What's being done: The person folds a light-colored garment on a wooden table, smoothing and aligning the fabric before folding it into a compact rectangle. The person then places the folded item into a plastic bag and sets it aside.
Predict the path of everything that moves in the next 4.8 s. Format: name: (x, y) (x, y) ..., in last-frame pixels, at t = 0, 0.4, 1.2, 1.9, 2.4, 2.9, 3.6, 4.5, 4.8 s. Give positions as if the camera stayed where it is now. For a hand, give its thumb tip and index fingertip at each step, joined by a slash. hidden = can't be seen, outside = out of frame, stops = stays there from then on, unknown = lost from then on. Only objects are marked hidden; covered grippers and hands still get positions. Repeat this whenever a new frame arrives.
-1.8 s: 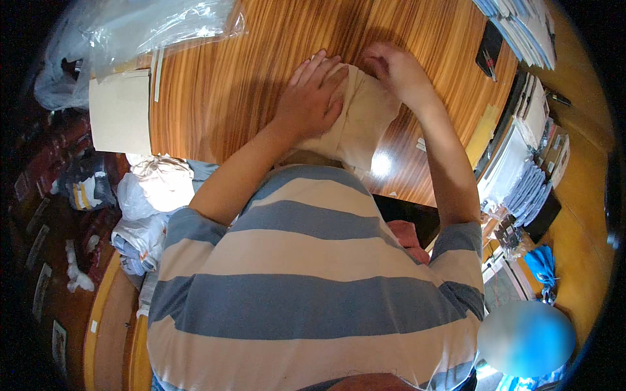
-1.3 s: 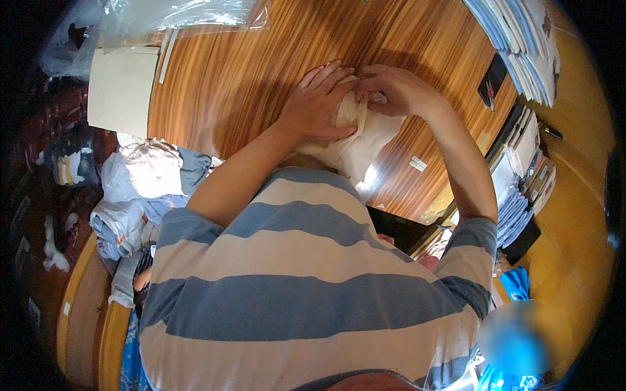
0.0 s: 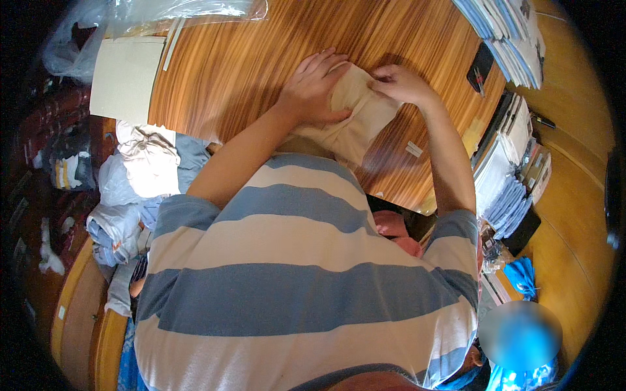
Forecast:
left hand: (346, 109)/(348, 63) (347, 104)/(349, 62) (341, 118)/(326, 112) (327, 133)/(315, 134) (324, 135)/(316, 132) (316, 139)/(311, 137) (316, 137)/(310, 135) (291, 142)/(281, 145) (290, 137)/(285, 133)
right hand: (372, 82)/(377, 84) (370, 72)/(370, 69) (349, 113)/(350, 121) (330, 143)/(330, 154) (327, 148)/(322, 164) (324, 150)/(323, 155) (338, 156)/(343, 152) (346, 172)/(351, 168) (344, 168)/(348, 166)

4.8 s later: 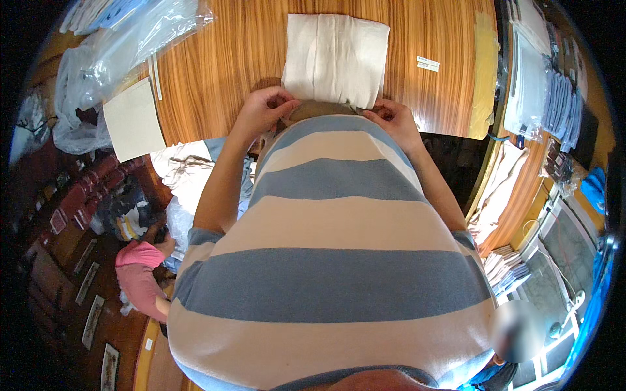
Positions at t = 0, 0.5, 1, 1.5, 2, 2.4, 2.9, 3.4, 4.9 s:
left hand: (295, 104)/(290, 102) (296, 106)/(291, 107) (290, 119)/(286, 115) (287, 125)/(284, 123) (339, 108)/(337, 66) (336, 105)/(335, 66) (337, 102)/(339, 66) (296, 115)/(287, 105) (292, 130)/(286, 125)
right hand: (366, 114)/(371, 111) (372, 112)/(377, 108) (380, 119)/(381, 113) (377, 131)/(381, 125) (340, 95)/(342, 68) (340, 126)/(351, 122) (370, 126)/(374, 122) (370, 126)/(373, 119) (378, 130)/(383, 126)

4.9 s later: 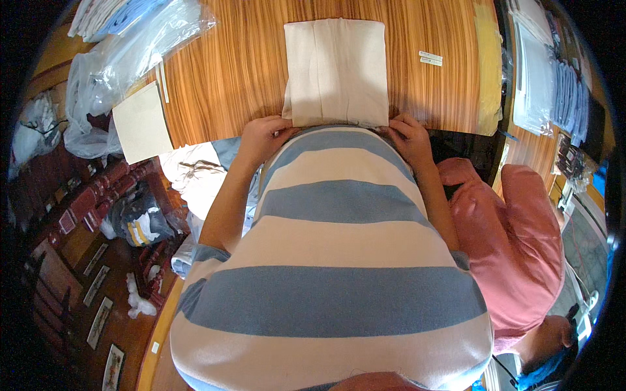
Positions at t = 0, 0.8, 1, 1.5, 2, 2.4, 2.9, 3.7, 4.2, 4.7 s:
folded cream T-shirt with navy tag: (336, 73) (342, 68) (339, 70) (333, 85) (309, 77) (300, 77) (310, 64) (327, 58) hidden hidden
left hand: (297, 131)/(291, 126) (333, 111)/(327, 81) (339, 120)/(333, 83) (302, 133)/(318, 122) (270, 52)/(276, 57) (275, 61)/(255, 61) (303, 39)/(288, 37) (287, 44)/(280, 43) (147, 10)/(146, 10) unknown
right hand: (384, 130)/(390, 126) (351, 107)/(349, 81) (346, 104)/(340, 76) (384, 126)/(363, 112) outside (328, 62)/(350, 58) (296, 88)/(319, 74) (381, 81)/(401, 91) outside unknown

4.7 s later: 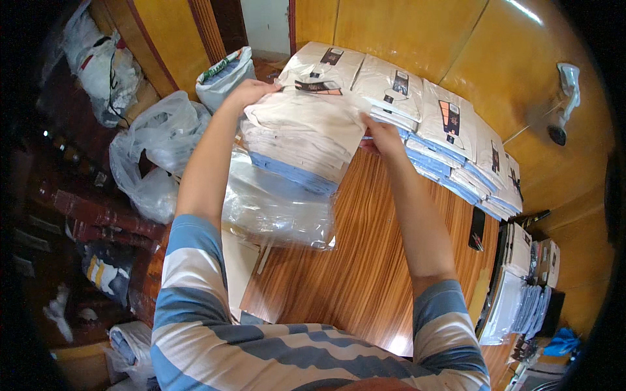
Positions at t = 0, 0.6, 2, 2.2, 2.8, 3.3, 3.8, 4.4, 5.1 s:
folded cream T-shirt with navy tag: (311, 104) (288, 121) stops
cream T-shirt with navy tag: (213, 310) (213, 310) (193, 373) (182, 374) outside outside outside outside outside
left hand: (281, 84)/(273, 89) (288, 367)/(285, 363) unknown
right hand: (362, 114)/(362, 128) (306, 347)/(306, 350) outside outside outside outside outside outside outside

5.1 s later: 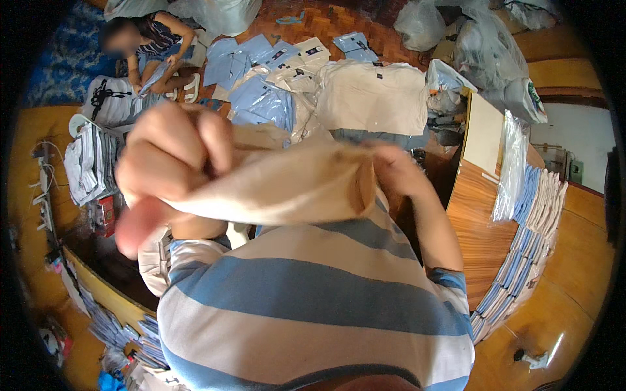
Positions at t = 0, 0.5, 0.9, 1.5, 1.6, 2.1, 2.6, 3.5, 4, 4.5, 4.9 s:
cream T-shirt with navy tag: (293, 184) (322, 122) (391, 113) (405, 78) (421, 73) (426, 107) (364, 213) (357, 152) (463, 41) (367, 165) (477, 318)
left hand: (124, 265)/(186, 200) (446, 69)/(438, 11) (406, 63)/(417, 42) outside outside (388, 75)/(389, 72) (378, 202)/(370, 193) (310, 100)/(321, 84) outside (284, 73)/(293, 73) (496, 119)/(500, 107)
right hand: (365, 166)/(356, 158) (344, 91)/(355, 63) (448, 73)/(470, 61) (513, 125)/(515, 113) (532, 130)/(534, 117) (528, 91)/(547, 71) (363, 167)/(355, 171) (393, 198)/(396, 196) (548, 134)/(567, 128) (419, 248)/(418, 233) (454, 379)/(453, 374)

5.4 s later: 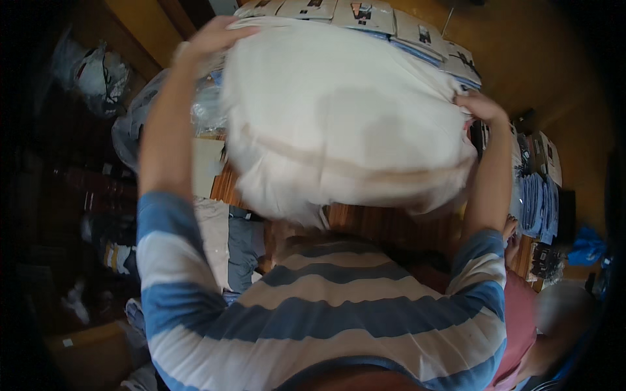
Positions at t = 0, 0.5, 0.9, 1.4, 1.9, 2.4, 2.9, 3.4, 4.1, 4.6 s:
cream T-shirt with navy tag: (342, 117) (351, 131) (350, 140) (313, 162) (382, 38) (328, 160) (347, 183) (357, 182) (361, 182) (353, 176)
left hand: (240, 37)/(237, 31) (281, 196)/(267, 192) (266, 184)/(269, 182) (171, 66)/(182, 60) outside (239, 217)/(237, 202) (286, 183)/(282, 163) (272, 153)/(284, 136) (326, 138)/(331, 121) (297, 172)/(299, 150)
right hand: (453, 93)/(454, 92) (420, 174)/(434, 181) (442, 189)/(439, 186) (505, 167)/(497, 164) (549, 62)/(546, 59) (447, 211)/(454, 207) (437, 251)/(445, 250) (440, 179)/(447, 177) (422, 158)/(437, 147) (418, 183)/(433, 171)

